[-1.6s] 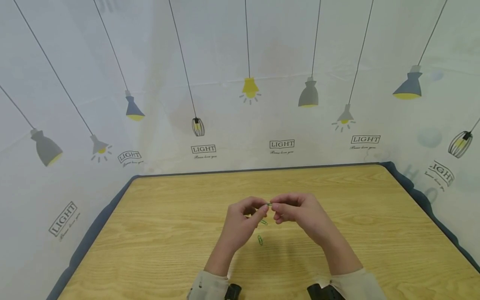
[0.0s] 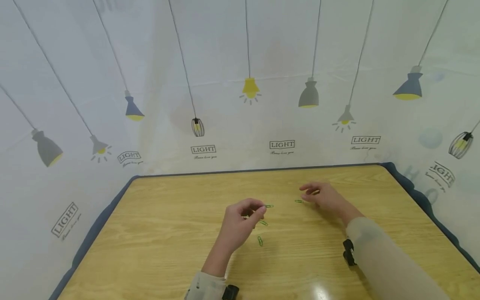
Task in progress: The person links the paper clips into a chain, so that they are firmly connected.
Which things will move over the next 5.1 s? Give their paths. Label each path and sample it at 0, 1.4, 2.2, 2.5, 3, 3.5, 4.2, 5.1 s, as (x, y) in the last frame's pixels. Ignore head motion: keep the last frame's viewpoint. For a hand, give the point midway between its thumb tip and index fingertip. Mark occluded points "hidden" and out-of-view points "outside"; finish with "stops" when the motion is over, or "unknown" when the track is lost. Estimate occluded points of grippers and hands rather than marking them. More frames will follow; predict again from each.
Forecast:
green paper clip chain: (268, 206) (265, 205) (266, 206) (268, 207) (264, 208) (264, 216) stops
green paper clip: (298, 201) (298, 201) (302, 200) (300, 197) (280, 186) (265, 211) (269, 217) (269, 215)
left hand: (266, 205) (263, 204) (264, 204) (265, 206) (262, 206) (263, 214) (264, 215) (270, 218)
right hand: (298, 192) (299, 200) (301, 198) (300, 195) (279, 185) (269, 208) (272, 212) (273, 212)

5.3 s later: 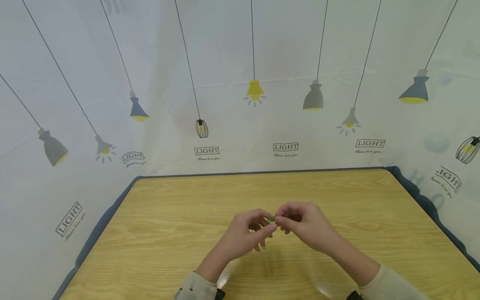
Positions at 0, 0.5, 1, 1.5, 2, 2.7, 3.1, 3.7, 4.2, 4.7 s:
green paper clip chain: (268, 220) (268, 220) (266, 218) (260, 211) (254, 209) (252, 206) (252, 208) (252, 209) (254, 210) (256, 210)
green paper clip: (272, 218) (272, 220) (269, 218) (261, 211) (256, 208) (253, 206) (253, 208) (253, 209) (255, 210) hidden
green paper clip: (267, 225) (267, 225) (267, 225) (267, 225) (267, 225) (264, 227) (267, 227) (264, 201) (256, 204) (260, 208)
left hand: (275, 220) (271, 220) (267, 217) (259, 212) (254, 209) (251, 206) (251, 208) (251, 210) (252, 210) (256, 209)
right hand: (275, 217) (274, 217) (271, 216) (269, 211) (268, 215) (267, 224) (269, 223) (267, 200) (259, 204) (262, 207)

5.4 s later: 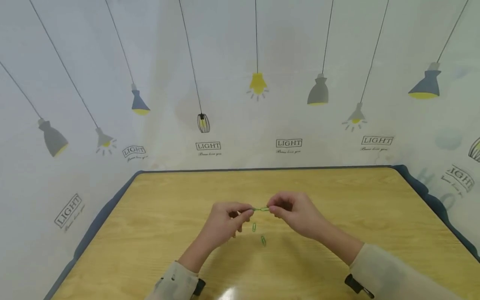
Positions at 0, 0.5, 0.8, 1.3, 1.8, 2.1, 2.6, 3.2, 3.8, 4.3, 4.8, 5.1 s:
green paper clip chain: (257, 209) (253, 209) (239, 240) (232, 240) stops
green paper clip: (265, 209) (259, 204) (258, 207) (257, 206) (253, 204) (253, 204) (252, 205) (255, 206) stops
green paper clip: (263, 241) (263, 241) (263, 241) (263, 241) (263, 241) (263, 241) (263, 241) (263, 241) (263, 243) (266, 201) (259, 195) (256, 202)
right hand: (268, 205) (261, 202) (259, 205) (260, 204) (261, 204) (259, 217) (261, 228) (262, 234) (264, 236) (269, 200) (263, 196) (260, 201)

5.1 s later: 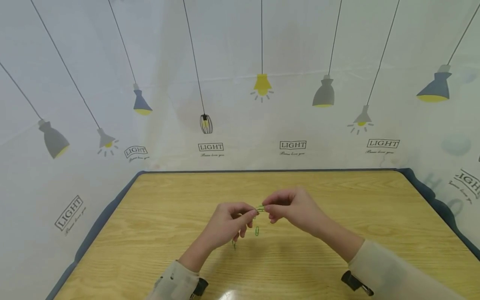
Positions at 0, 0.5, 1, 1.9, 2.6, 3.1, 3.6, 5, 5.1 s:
green paper clip chain: (234, 244) (234, 244) (234, 245) (242, 246) (249, 245) (245, 246) stops
green paper clip: (261, 207) (262, 209) (264, 209) (268, 206) (264, 212) (260, 216) (259, 218) stops
left hand: (258, 210) (258, 211) (258, 211) (262, 216) (265, 215) (260, 217) (259, 219) stops
right hand: (264, 205) (265, 205) (268, 205) (271, 203) (265, 208) (263, 211) (262, 205) (257, 228) (257, 228)

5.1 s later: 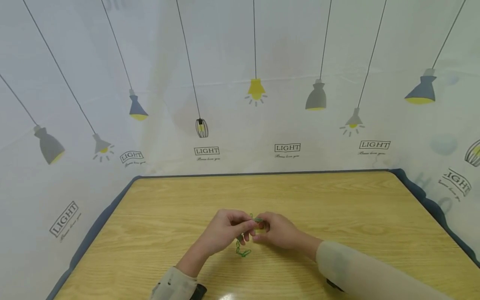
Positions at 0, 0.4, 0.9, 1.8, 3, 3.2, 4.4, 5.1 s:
green paper clip: hidden hidden (255, 235) (270, 238) (269, 198) (266, 200) (261, 218) (263, 220)
right hand: (253, 230) (252, 230) (254, 231) (269, 237) (270, 196) (268, 199) (263, 215) (266, 216)

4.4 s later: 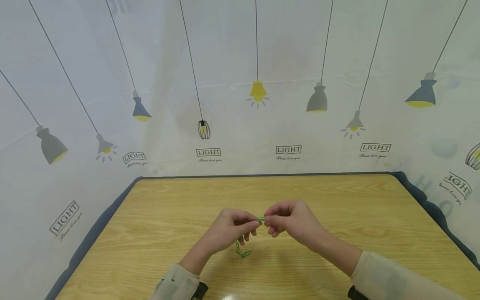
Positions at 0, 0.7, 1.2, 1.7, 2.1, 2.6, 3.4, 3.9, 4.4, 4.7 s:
green paper clip chain: (239, 250) (240, 250) (239, 249) (243, 248) (252, 250) (250, 248) (249, 248) (244, 248) stops
green paper clip: (263, 218) (264, 220) (268, 220) (267, 218) (265, 219) (265, 221) (266, 222) (259, 224) (252, 226) (251, 227)
left hand: (260, 221) (260, 222) (258, 220) (261, 226) (266, 228) (262, 220) (263, 220) (255, 222) (248, 223) (248, 224)
right hand: (265, 216) (267, 217) (271, 217) (270, 216) (268, 217) (268, 219) (270, 219) (275, 206) (264, 209) (257, 211)

